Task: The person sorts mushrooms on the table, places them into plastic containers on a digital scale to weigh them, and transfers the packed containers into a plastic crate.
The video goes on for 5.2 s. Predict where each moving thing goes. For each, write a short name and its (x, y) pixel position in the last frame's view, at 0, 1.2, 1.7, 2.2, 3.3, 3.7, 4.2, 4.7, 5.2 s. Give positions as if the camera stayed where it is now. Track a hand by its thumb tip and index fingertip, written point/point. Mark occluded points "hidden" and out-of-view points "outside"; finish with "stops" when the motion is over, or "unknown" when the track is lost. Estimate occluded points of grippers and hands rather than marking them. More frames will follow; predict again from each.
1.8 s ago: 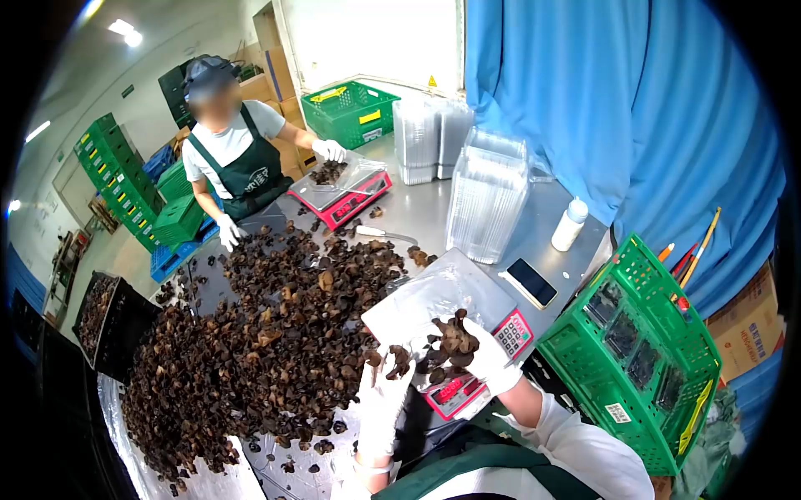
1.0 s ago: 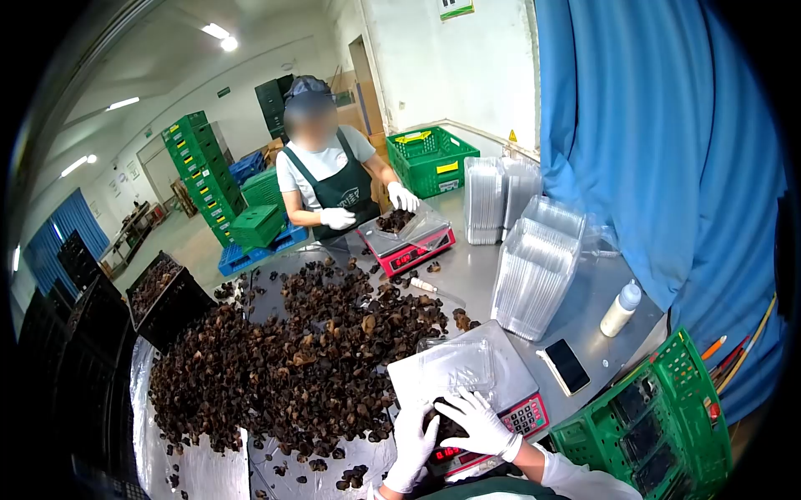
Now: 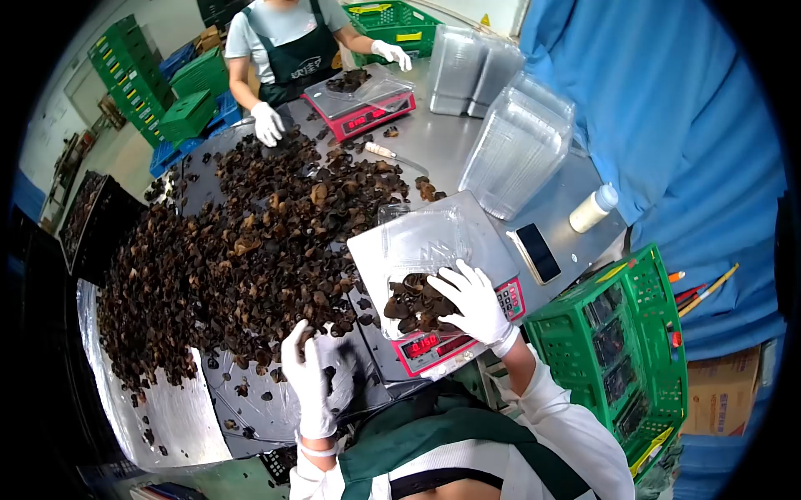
left hand: (308, 342)/(303, 324) (294, 377)/(280, 367) (300, 376)/(297, 368) (304, 366)/(286, 356) (347, 332)/(338, 318) (389, 300)/(379, 283) (320, 342)/(313, 324) (369, 366)/(367, 359) (350, 368)/(336, 354)
right hand: (442, 321)/(433, 280) (435, 319)/(427, 305) (436, 319)/(429, 306) (427, 321)/(420, 308) (470, 311)/(467, 297) (500, 310)/(501, 297) (478, 292)/(484, 264) (486, 270)/(485, 253) (488, 289)/(485, 275)

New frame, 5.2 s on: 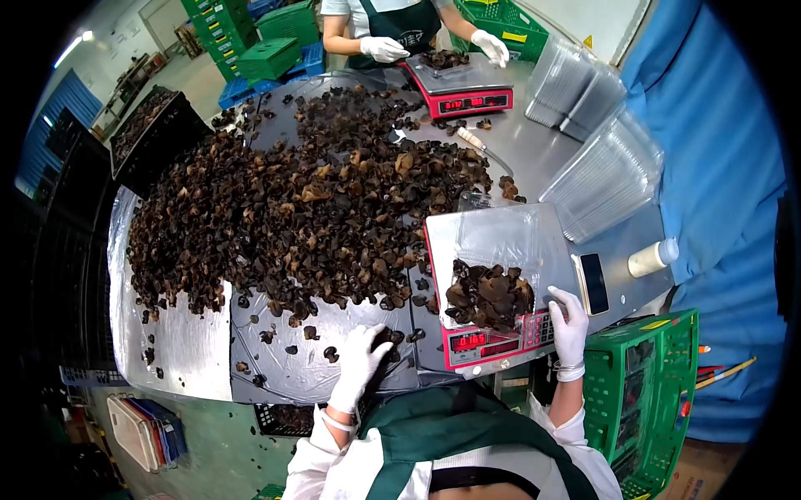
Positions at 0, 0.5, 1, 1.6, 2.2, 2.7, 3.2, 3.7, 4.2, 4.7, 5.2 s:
clear plastic clamshell container: (493, 271) (493, 271) (493, 271) (493, 271) (493, 271) (493, 271) (493, 271) (493, 271) (487, 298) (483, 300) (465, 355)
handful of dark mushrooms: (489, 296) (489, 296) (489, 296) (489, 296) (489, 296) (489, 296) (489, 296) (489, 296) (489, 297) (484, 297) (466, 355)
dark mushroom piece: hidden hidden hidden hidden (292, 302) (355, 303) (475, 277) hidden hidden hidden hidden
left hand: (390, 345)/(381, 327) (359, 332)/(352, 326) (355, 355)/(352, 353) (361, 336)/(353, 323) (303, 319)/(284, 300) (347, 309)/(351, 306) (472, 306)/(472, 298) (376, 299)/(371, 287) (433, 309)/(439, 296) (441, 327)/(439, 321) (420, 310)/(429, 307)
right hand: (552, 304)/(552, 290) (550, 310)/(552, 297) (555, 292)/(554, 280) (552, 279)/(547, 266) (548, 290)/(545, 276) (552, 317)/(554, 303) (571, 335)/(577, 322) (556, 284)/(565, 264) (539, 306)/(548, 286) (526, 329)/(520, 334) (514, 349)/(532, 315)

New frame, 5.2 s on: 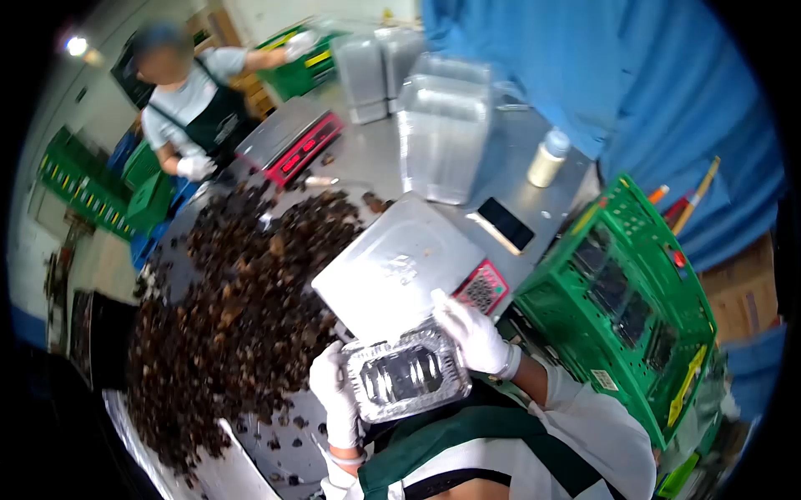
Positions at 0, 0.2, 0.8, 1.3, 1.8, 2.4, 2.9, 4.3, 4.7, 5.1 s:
clear plastic clamshell container: (405, 374) (413, 365) (607, 275) (595, 279) hidden hidden hidden hidden hidden hidden
clear plastic clamshell container: hidden hidden hidden hidden (445, 89) (458, 74) (380, 285) (366, 295) stops
handful of dark mushrooms: (405, 374) (416, 365) (606, 277) hidden hidden hidden hidden hidden hidden hidden
handful of dark mushrooms: hidden hidden hidden hidden hidden hidden hidden (311, 425) (335, 410) (317, 431)
left hand: (341, 363)/(343, 358) (378, 340)/(375, 329) (386, 322)/(387, 317) (365, 355)/(363, 347) (359, 399)/(352, 391) (353, 452)/(347, 448) (293, 476)/(280, 477) (299, 432)/(289, 423) (319, 431)/(308, 418) (296, 443)/(280, 434)
right hand: (440, 345)/(430, 311) (480, 343)/(463, 306) (636, 266)/(638, 260) (599, 278)/(601, 275) (462, 128)/(471, 126) (504, 71)/(501, 73) (424, 333)/(425, 327) (337, 427)/(315, 424) (357, 398)/(341, 372) (336, 439)/(314, 430)

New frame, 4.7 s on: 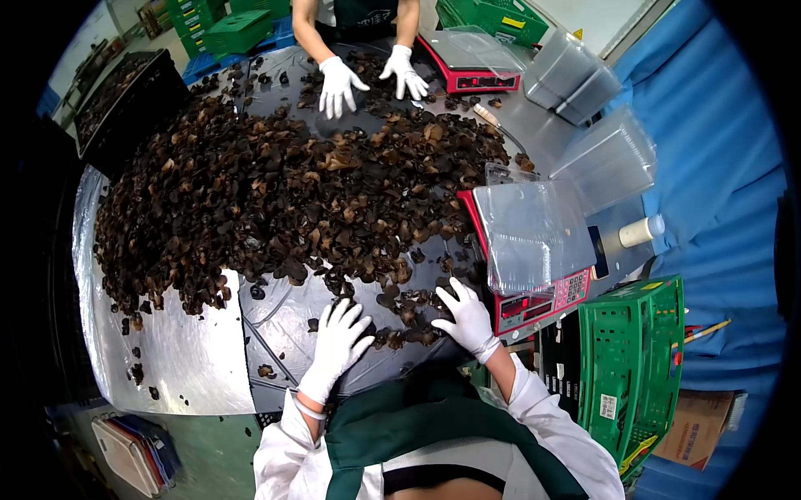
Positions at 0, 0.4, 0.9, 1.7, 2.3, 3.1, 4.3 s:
handful of dark mushrooms: (404, 325) (375, 339) (371, 350) (362, 359) (372, 359) (372, 359) (359, 346)
left hand: (371, 340)/(368, 320) (332, 343)/(323, 324) (323, 356)/(311, 337) (316, 420)/(314, 418) (282, 393)/(283, 387) (335, 341)/(330, 322) (352, 374)/(350, 354)
right hand: (436, 322)/(440, 288) (396, 357)/(380, 337) (401, 302)/(403, 296) (376, 345)/(371, 335) (352, 392)/(347, 387) (384, 326)/(375, 306) (392, 346)/(378, 333)

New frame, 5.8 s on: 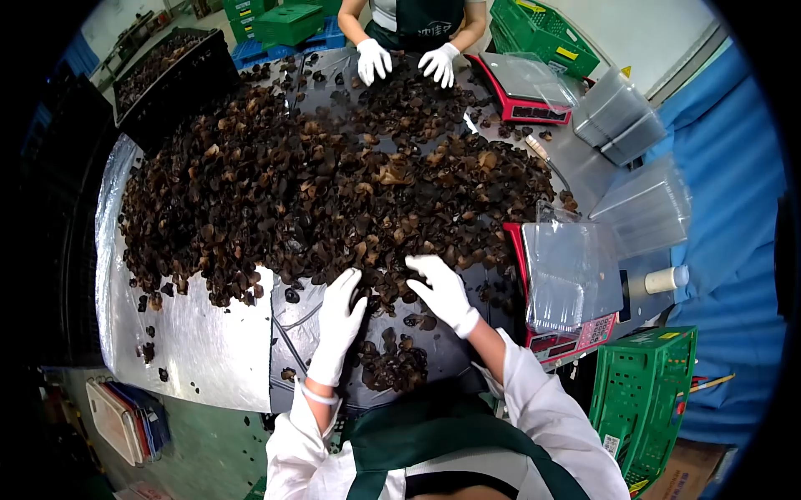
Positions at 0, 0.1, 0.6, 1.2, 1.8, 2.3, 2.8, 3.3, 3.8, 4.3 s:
left hand: (365, 301)/(358, 275) (373, 296)/(370, 266) (357, 341)/(354, 328) (376, 381)/(378, 370) (378, 320)/(379, 304) (366, 311)/(365, 309) (347, 308)/(349, 306) (333, 309)/(337, 306) (211, 392)/(212, 386) (344, 359)/(333, 333)
right hand: (409, 286)/(408, 262) (398, 279)/(397, 243) (416, 340)/(415, 334) (428, 367)/(412, 353) (412, 382)/(408, 372) (410, 325)/(410, 317) (421, 316)/(420, 318) (417, 336)/(414, 322) (410, 366)/(403, 343) (427, 367)/(435, 322)

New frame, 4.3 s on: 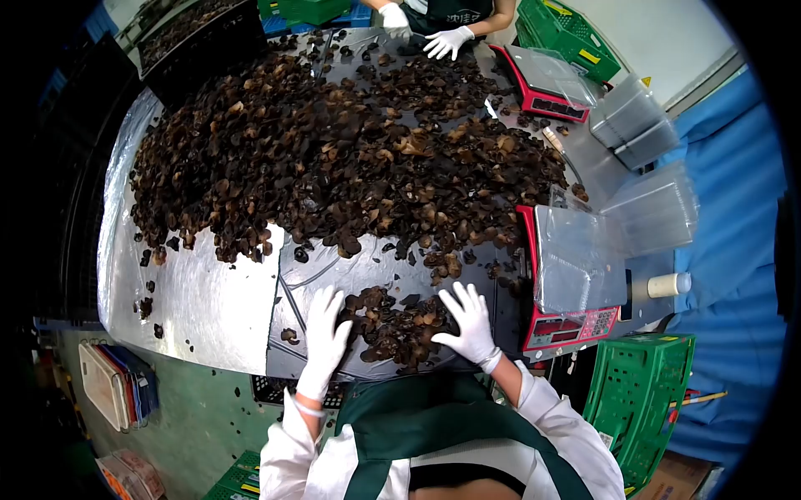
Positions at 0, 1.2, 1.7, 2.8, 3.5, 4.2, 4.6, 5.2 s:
handful of dark mushrooms: (396, 327) (388, 324) (406, 289) (603, 264) (572, 281) stops
left hand: (349, 322)/(341, 294) (384, 337)/(377, 314) (351, 266)/(373, 270) (580, 250)/(581, 246) (568, 270)/(570, 261) (390, 347)/(390, 341) (402, 345)/(400, 322) (411, 372)/(410, 343)
right hand: (431, 339)/(444, 293) (393, 336)/(372, 309) (428, 286)/(416, 268) (624, 273)/(619, 252) (584, 299)/(597, 269) (541, 340)/(544, 320) (430, 346)/(435, 306) (415, 350)/(417, 337)

